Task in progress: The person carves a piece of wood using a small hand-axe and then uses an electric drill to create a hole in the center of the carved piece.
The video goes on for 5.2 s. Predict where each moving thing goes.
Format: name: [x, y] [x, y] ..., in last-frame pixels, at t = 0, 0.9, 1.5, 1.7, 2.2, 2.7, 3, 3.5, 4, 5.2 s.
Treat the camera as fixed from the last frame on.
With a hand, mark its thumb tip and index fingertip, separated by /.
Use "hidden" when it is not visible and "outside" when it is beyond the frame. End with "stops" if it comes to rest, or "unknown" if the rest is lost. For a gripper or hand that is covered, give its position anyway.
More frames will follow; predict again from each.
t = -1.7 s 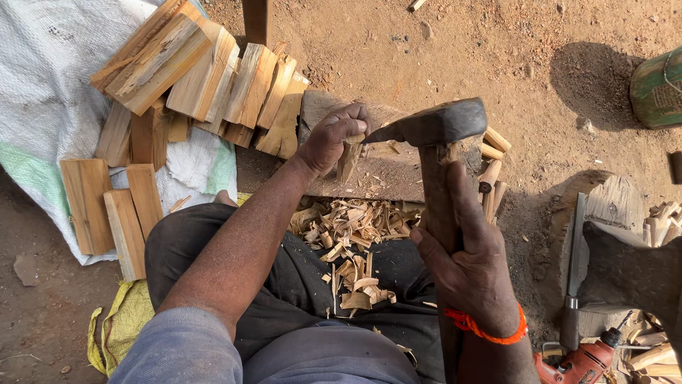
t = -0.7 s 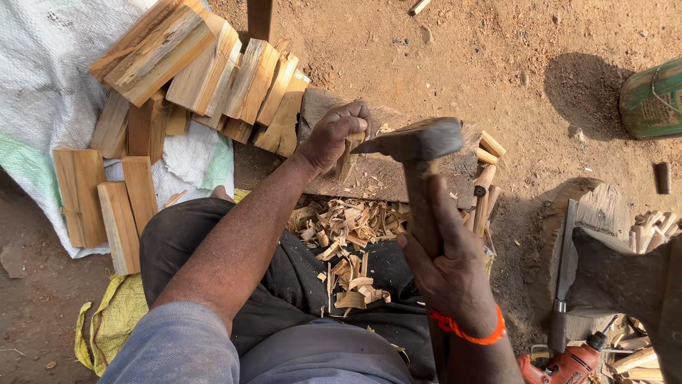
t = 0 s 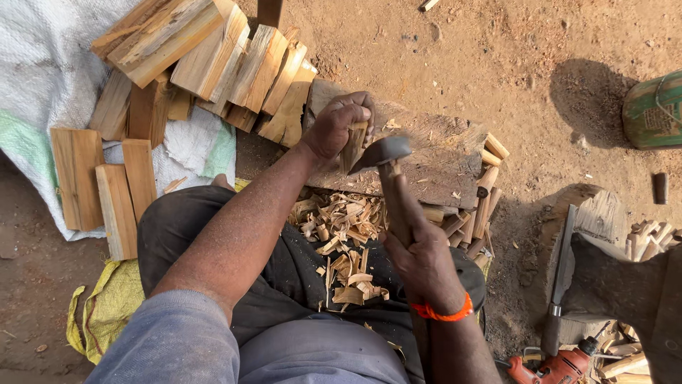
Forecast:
small hand-axe with wooden handle: [400, 222] [385, 221] [409, 211] [393, 216] [407, 215] [424, 201] [404, 211] [398, 212] [401, 209] [396, 213]
carved wooden peg: [353, 146] [349, 144] [345, 141] [343, 135] [349, 145] [351, 149] [352, 149] [353, 144] [353, 142] [348, 136]
left hand: [362, 113]/[366, 122] [359, 109]/[363, 117] [354, 103]/[359, 112] [353, 101]/[357, 110] [365, 106]/[365, 116] [373, 112]/[368, 121] [374, 112]/[369, 121] [371, 109]/[369, 118] [370, 105]/[369, 113] [363, 96]/[360, 104]
right hand: [383, 237]/[403, 175] [377, 235]/[386, 174] [393, 229]/[412, 167] [384, 231]/[398, 172] [393, 230]/[417, 169] [408, 226]/[442, 159] [398, 223]/[423, 160] [393, 225]/[408, 164] [392, 222]/[410, 161] [387, 227]/[405, 170]

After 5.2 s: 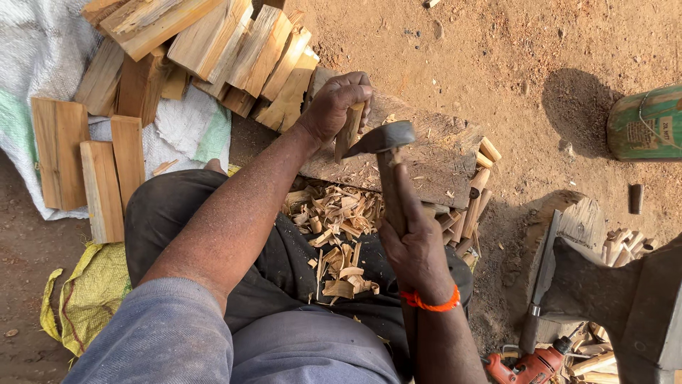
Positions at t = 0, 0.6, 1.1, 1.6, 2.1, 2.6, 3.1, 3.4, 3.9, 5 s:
small hand-axe with wooden handle: [394, 211] [397, 211] [428, 197] [436, 201] [468, 206] [457, 204] [445, 203] [428, 195] [406, 206] [411, 206]
left hand: [367, 92]/[363, 100] [372, 94]/[373, 105] [374, 104]/[374, 108] [376, 111]/[373, 115] [377, 110]/[374, 114] [374, 104]/[373, 110] [373, 96]/[372, 102] [370, 96]/[370, 101] [371, 97]/[372, 104] [362, 87]/[363, 94]
right hand: [385, 225]/[407, 168] [386, 222]/[410, 161] [408, 210]/[450, 145] [416, 219]/[460, 152] [435, 223]/[492, 157] [424, 220]/[475, 156] [415, 218]/[459, 155] [408, 212]/[449, 147] [391, 223]/[417, 159] [391, 218]/[416, 160]

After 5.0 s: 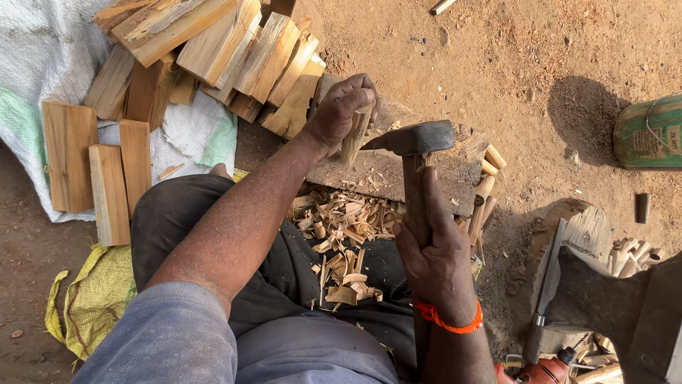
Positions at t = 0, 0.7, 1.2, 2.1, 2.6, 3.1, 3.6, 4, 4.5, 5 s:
small hand-axe with wooden handle: [418, 215] [399, 227] [403, 220] [408, 220] [414, 217] [425, 218] [452, 239] [417, 241] [387, 214] [441, 243]
carved wooden peg: [355, 135] [353, 139] [353, 136] [360, 134] [359, 134] [368, 131] [346, 59] [455, 169] [528, 270] [291, 198]
left hand: [370, 98]/[370, 105] [376, 96]/[368, 101] [378, 95]/[375, 98] [379, 90]/[371, 93] [357, 79]/[381, 85] [386, 89]/[356, 93] [318, 58]/[306, 44] [413, 156]/[410, 138] [477, 244]/[473, 227] [254, 241]/[268, 199]
right hand: [397, 228]/[423, 171] [385, 232]/[404, 180] [384, 231]/[410, 179] [383, 228]/[412, 177] [386, 230]/[413, 178] [392, 227]/[419, 176] [389, 229]/[401, 171] [365, 230]/[370, 173] [335, 215]/[348, 195] [387, 219]/[409, 170]

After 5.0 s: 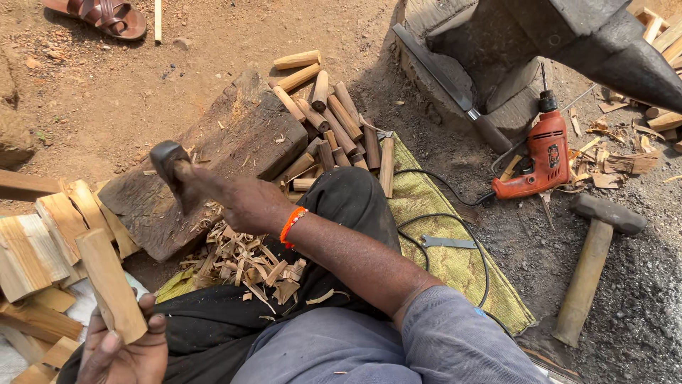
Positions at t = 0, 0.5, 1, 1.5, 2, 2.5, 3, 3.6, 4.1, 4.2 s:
small hand-axe with wooden handle: [229, 194] [294, 193] stops
carved wooden peg: [111, 286] [258, 239] [258, 245] [237, 254] [254, 244] [244, 245] [232, 241] [248, 228] stops
orange electric drill: [547, 156] [547, 156] [531, 128] [537, 147] [520, 138] [527, 129] [565, 154] [378, 203] [351, 228] [352, 226]
left hand: [113, 334]/[114, 297] [244, 270]/[249, 243] [247, 270]/[256, 241] [225, 272]/[227, 252] [251, 259]/[244, 243] [240, 259]/[231, 246] [228, 256]/[215, 241] [318, 170]/[346, 150] [310, 196]/[332, 175] [310, 194]/[335, 174]
right hand: [235, 206]/[196, 164] [311, 205]/[309, 163] [491, 156]/[519, 128] [514, 169]/[559, 151] [493, 157]/[537, 161] [503, 148]/[512, 147] [545, 179]/[550, 176] [406, 261]/[406, 219] [382, 265]/[370, 229] [385, 262]/[374, 229]

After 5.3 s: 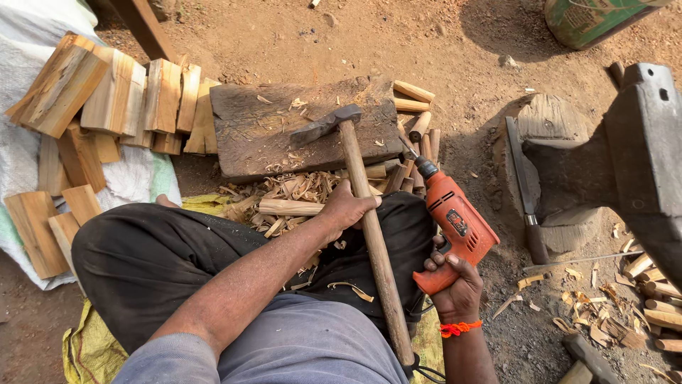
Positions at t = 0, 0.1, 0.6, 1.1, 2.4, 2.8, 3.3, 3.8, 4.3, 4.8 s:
small hand-axe with wooden handle: [369, 219] [366, 217] [439, 231] [455, 187] stops
carved wooden peg: [291, 208] [291, 208] [291, 208] [291, 208] [291, 208] [291, 208] [307, 204] [285, 210] [287, 176] [287, 157]
orange electric drill: [458, 224] [476, 228] [575, 272] [568, 263] [430, 248] [446, 233] [429, 226] [424, 228] [426, 224] [431, 228]
left hand: [379, 201]/[362, 192] [376, 200]/[361, 187] [450, 201]/[432, 196] [462, 137]/[469, 159] [367, 192]/[378, 205] [180, 174]/[176, 161] [305, 218]/[302, 201] [299, 220]/[310, 207] [283, 163]/[274, 148] [260, 148]/[259, 123]
right hand: [452, 258]/[451, 231] [467, 265]/[469, 236] [544, 321]/[544, 282] [542, 314]/[552, 276] [409, 275]/[413, 238] [430, 261]/[427, 231] [439, 264]/[428, 233] [436, 265]/[425, 231] [438, 264]/[428, 230] [443, 269]/[434, 233]

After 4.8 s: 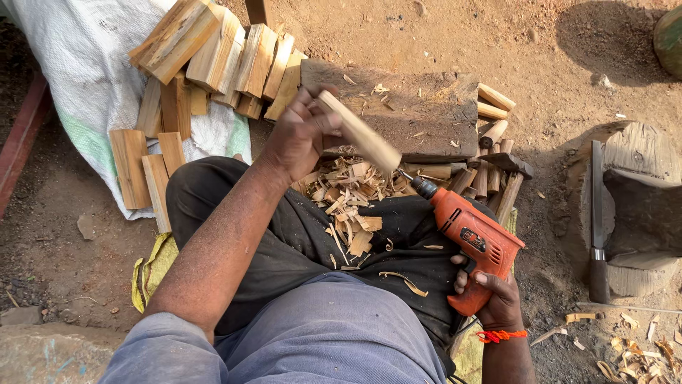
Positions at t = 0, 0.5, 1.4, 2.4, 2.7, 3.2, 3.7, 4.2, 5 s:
carved wooden peg: [359, 132] [356, 139] [353, 134] [305, 101] [301, 103] [300, 103] [304, 105] stops
orange electric drill: [474, 235] [470, 241] [461, 239] [445, 247] [438, 248] [416, 250] [416, 258] [409, 259] [397, 260]
left hand: [336, 118]/[337, 94] [352, 140]/[356, 122] [326, 104]/[340, 101] [267, 76]/[294, 69] [263, 80]/[291, 72] [265, 84]/[289, 73] [276, 78]/[300, 75] [284, 81]/[308, 80] [282, 73]/[305, 74]
right hand: [480, 277]/[475, 240] [467, 282]/[469, 248] [460, 292]/[450, 253] [434, 299]/[455, 252] [429, 306]/[447, 259] [417, 305]/[433, 263] [416, 299]/[434, 257] [409, 293]/[427, 248] [405, 294]/[425, 248]

